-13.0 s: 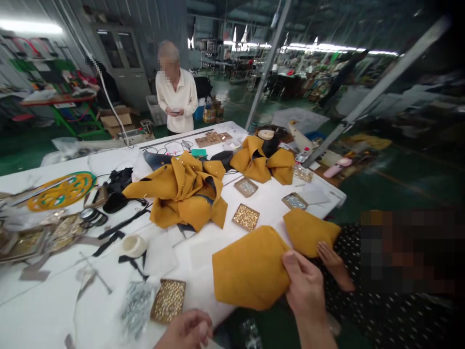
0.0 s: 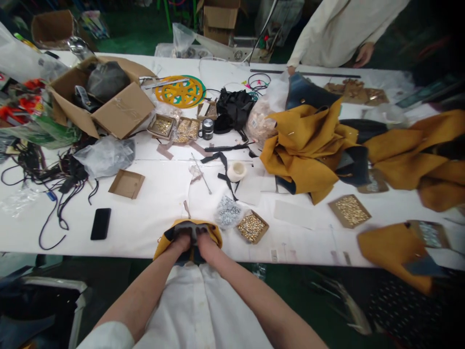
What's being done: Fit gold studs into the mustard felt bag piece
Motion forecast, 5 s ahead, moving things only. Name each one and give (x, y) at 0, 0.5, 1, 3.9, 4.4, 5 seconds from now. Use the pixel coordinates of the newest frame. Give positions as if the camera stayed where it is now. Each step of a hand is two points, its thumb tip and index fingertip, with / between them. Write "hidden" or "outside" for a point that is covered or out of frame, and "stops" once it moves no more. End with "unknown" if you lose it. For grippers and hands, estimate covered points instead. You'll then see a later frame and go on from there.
mustard felt bag piece with dark blue lining: (189, 238) (188, 240) (200, 243) (199, 247) (192, 245) (189, 250)

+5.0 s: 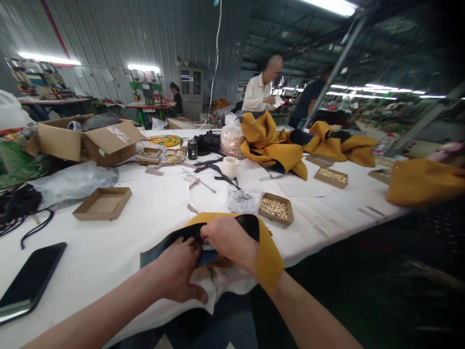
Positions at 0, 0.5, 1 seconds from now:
mustard felt bag piece with dark blue lining: (218, 244) (210, 235) (213, 238)
left hand: (205, 299)/(203, 251) (202, 299)/(203, 250) (206, 251)/(187, 237)
right hand: (207, 235)/(206, 239) (205, 226)/(198, 227) (203, 226)/(198, 225)

